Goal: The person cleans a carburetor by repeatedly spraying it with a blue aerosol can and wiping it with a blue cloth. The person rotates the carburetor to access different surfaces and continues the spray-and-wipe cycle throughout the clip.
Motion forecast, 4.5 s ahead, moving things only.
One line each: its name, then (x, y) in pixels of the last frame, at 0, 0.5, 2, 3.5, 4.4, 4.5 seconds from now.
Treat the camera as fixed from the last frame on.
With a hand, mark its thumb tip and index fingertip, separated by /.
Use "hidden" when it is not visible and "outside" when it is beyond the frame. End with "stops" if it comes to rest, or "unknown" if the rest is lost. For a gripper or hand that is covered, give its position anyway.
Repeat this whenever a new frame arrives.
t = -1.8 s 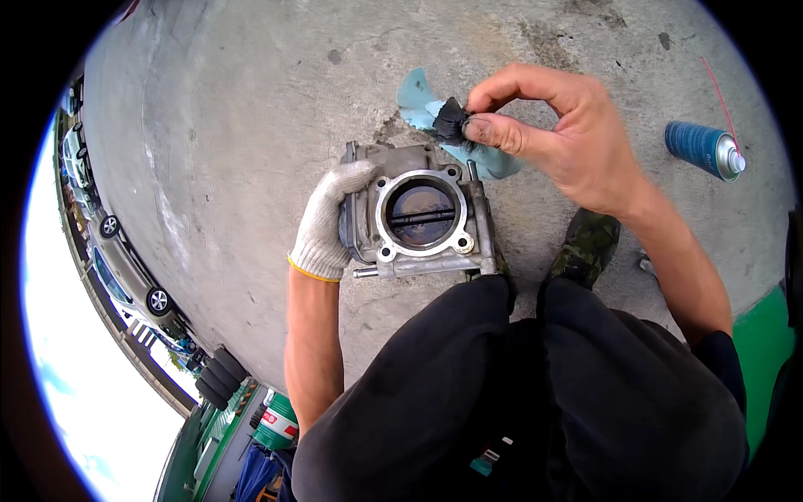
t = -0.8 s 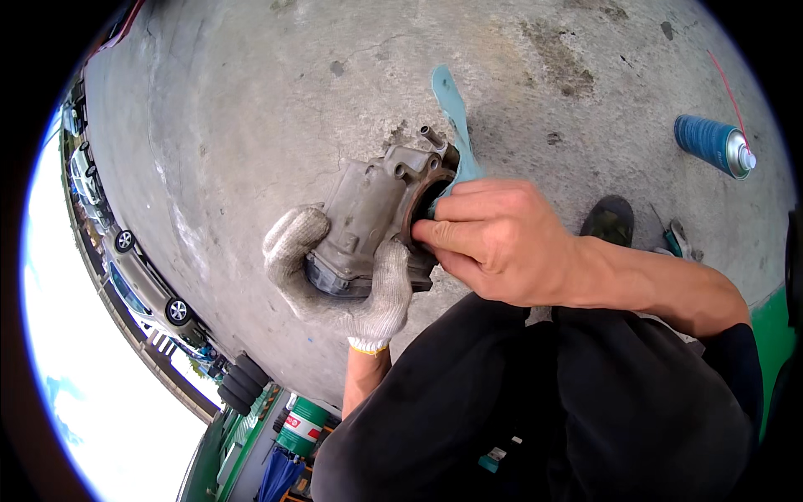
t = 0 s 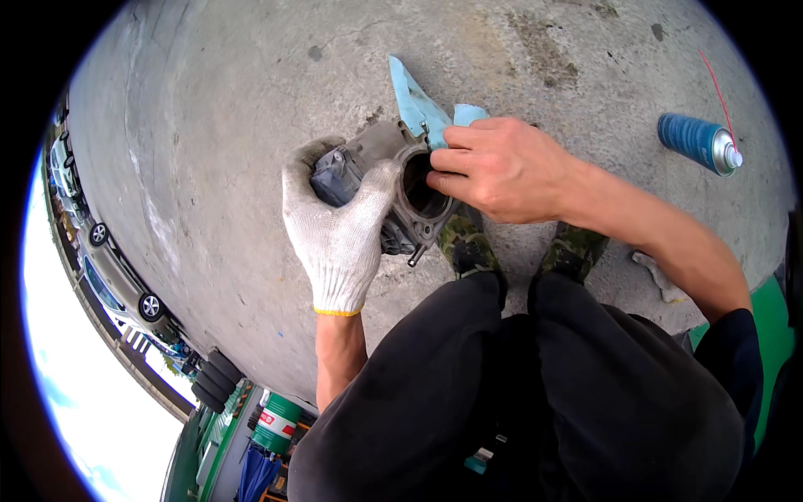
gray metal carburetor (throttle body): (391, 188) (391, 185) (383, 183) (383, 196) (373, 195) (374, 195)
stained light blue cloth: (427, 113) (436, 100) (431, 110) (420, 117) (432, 135) (427, 135)
left hand: (388, 162)/(337, 150) (373, 166)/(332, 154) (360, 162)/(334, 157) (348, 171)/(333, 148) (339, 173)/(326, 152) (337, 169)/(324, 150)
right hand: (460, 187)/(453, 179) (449, 190)/(432, 183) (455, 187)/(434, 158) (438, 199)/(428, 196) (467, 210)/(431, 206) (461, 214)/(413, 211)

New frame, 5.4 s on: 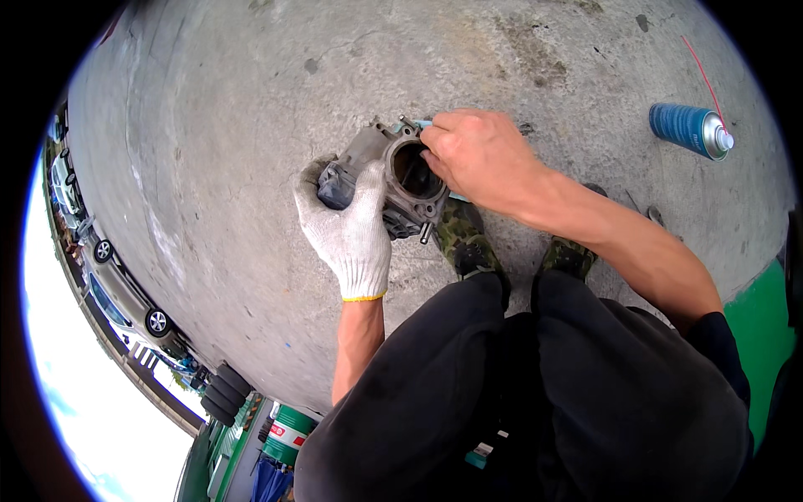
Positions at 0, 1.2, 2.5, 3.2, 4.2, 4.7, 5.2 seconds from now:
gray metal carburetor (throttle body): (391, 179) (395, 185) (393, 199) (375, 180) (371, 160) (354, 174) (363, 178)
stained light blue cloth: (424, 127) (415, 127) (417, 131) (469, 148) (463, 147) (458, 141) (458, 141)
blue aerosol can with red straw: (690, 129) (690, 129) (690, 129) (690, 129) (690, 129) (690, 129) (568, 146)
left hand: (372, 163)/(331, 161) (375, 169)/(340, 167) (360, 170)/(362, 158) (355, 155)/(322, 156) (353, 137)/(321, 137) (332, 154)/(309, 151) (329, 158)/(334, 158)
right hand: (429, 155)/(436, 145) (436, 168)/(427, 163) (435, 205)/(419, 201) (525, 128)/(525, 104) (504, 163)/(517, 145) (687, 189)/(722, 174) (556, 166)/(571, 84)

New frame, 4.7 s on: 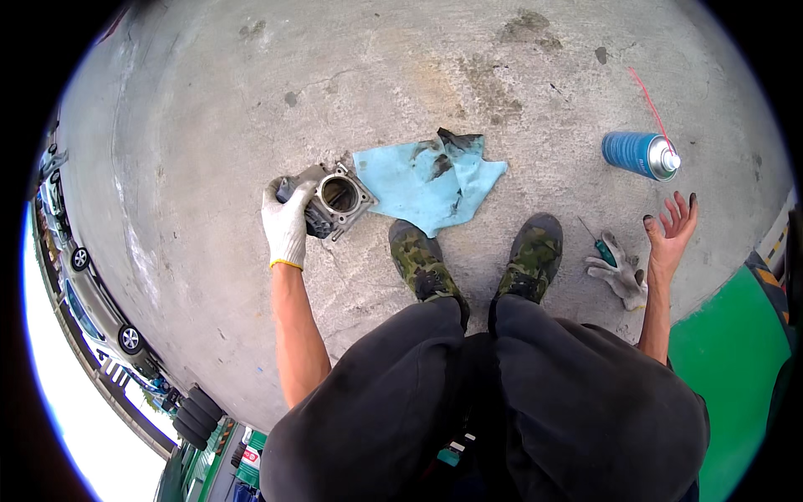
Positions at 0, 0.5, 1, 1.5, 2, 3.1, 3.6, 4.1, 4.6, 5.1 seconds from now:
blue aerosol can with red straw: (640, 154) (518, 178) (437, 221) (431, 218) (423, 222) (435, 240) (432, 229) (444, 232) (440, 231) (500, 185)
left hand: (310, 181)/(289, 177) (307, 184)/(312, 185) (314, 187)/(303, 190) (318, 187)/(298, 193) (324, 186)/(301, 192) (310, 195)/(289, 202) (319, 185)/(295, 192) stops
right hand: (646, 211)/(683, 194) (510, 196)/(523, 121) (434, 237)/(416, 184) (433, 235)/(409, 189) (427, 240)/(402, 199) (437, 254)/(415, 217) (431, 247)/(409, 209) (443, 246)/(423, 206) (439, 248)/(421, 209) (481, 200)/(502, 140)

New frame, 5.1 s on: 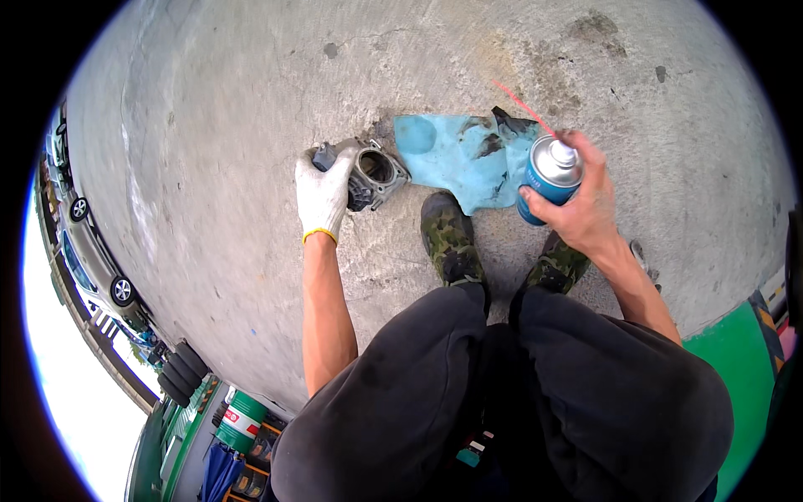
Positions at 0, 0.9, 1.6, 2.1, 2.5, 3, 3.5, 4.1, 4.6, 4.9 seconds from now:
gray metal carburetor (throttle body): (365, 173) (367, 174) (367, 188) (372, 183) (365, 175) (370, 173) (382, 180) (382, 184) (391, 186) (392, 188)
stained light blue cloth: (465, 157) (464, 150) (471, 143) (466, 150) (446, 162) (455, 163) (459, 157) (456, 162) (455, 180) (458, 171)
blue aerosol can with red straw: (550, 178) (632, 134) stops
left hand: (349, 150)/(319, 153) (353, 146)/(326, 155) (349, 169)/(328, 166) (372, 175)/(339, 157) (364, 177)/(324, 163) (356, 175)/(314, 170) (362, 170)/(332, 163) (364, 169)/(334, 161) (386, 166)/(351, 159) (398, 174)/(355, 159)
right hand: (529, 189)/(565, 134) (449, 159)/(456, 146) (407, 180)/(403, 171) (430, 202)/(410, 191) (405, 208)/(390, 197) (404, 222)/(387, 204) (407, 203)/(403, 191) (418, 214)/(415, 201) (454, 205)/(434, 193) (456, 216)/(427, 208)

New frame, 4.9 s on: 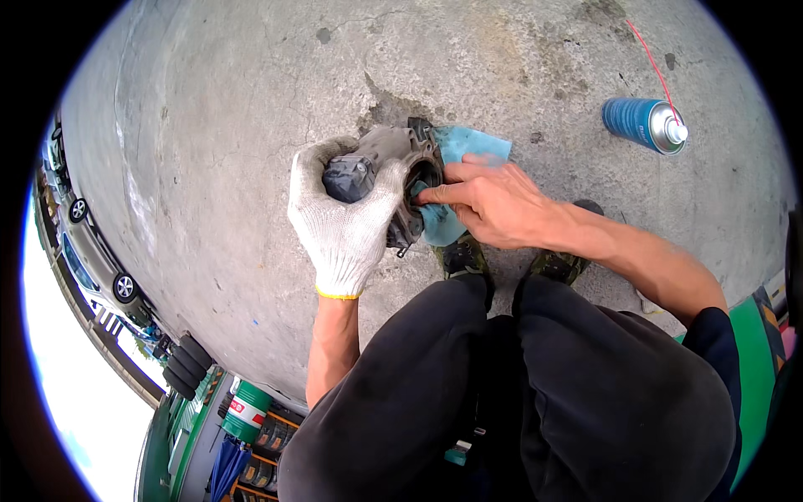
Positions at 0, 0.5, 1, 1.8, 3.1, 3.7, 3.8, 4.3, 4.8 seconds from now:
gray metal carburetor (throttle body): (388, 179) (390, 169) (393, 161) (399, 151) (390, 165) (388, 177) (389, 176) (388, 178) (384, 182)
stained light blue cloth: (458, 161) (457, 159) (457, 163) (444, 188) (459, 161) (456, 165) (455, 165) (452, 164) (463, 160)
left hand: (394, 164)/(348, 149) (392, 137)/(353, 132) (403, 129)/(365, 119) (414, 116)/(399, 127) (381, 128)/(376, 128) (381, 141)/(362, 138) (383, 140)/(362, 136) (385, 147)/(363, 138) (380, 148)/(361, 140)
right hand: (456, 206)/(426, 198) (446, 205)/(423, 190) (444, 203)/(424, 189) (455, 172)/(433, 162) (435, 199)/(403, 164) (452, 214)/(415, 176) (457, 209)/(422, 176) (455, 191)/(425, 176) (402, 190)/(393, 182)

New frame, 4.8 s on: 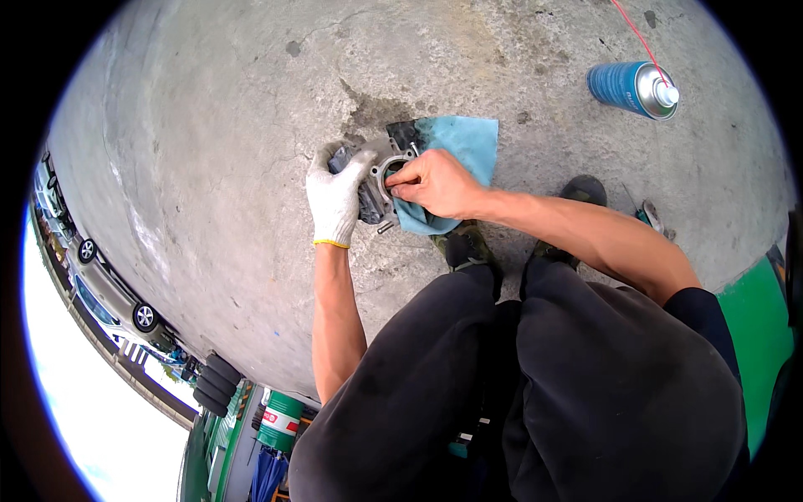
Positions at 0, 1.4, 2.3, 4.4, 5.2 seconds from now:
gray metal carburetor (throttle body): (379, 183) (374, 178) (382, 173) (384, 181) (359, 190)
stained light blue cloth: (454, 151) (471, 129) (454, 142) (466, 109) (444, 109)
left hand: (369, 150)/(351, 145) (344, 152)/(340, 151) (344, 145)/(353, 141) (344, 153)/(358, 142) (340, 183)/(297, 164)
right hand: (397, 190)/(388, 182) (384, 163)/(393, 150) (426, 174)/(416, 159) (420, 176)/(409, 168) (432, 201)/(423, 184)

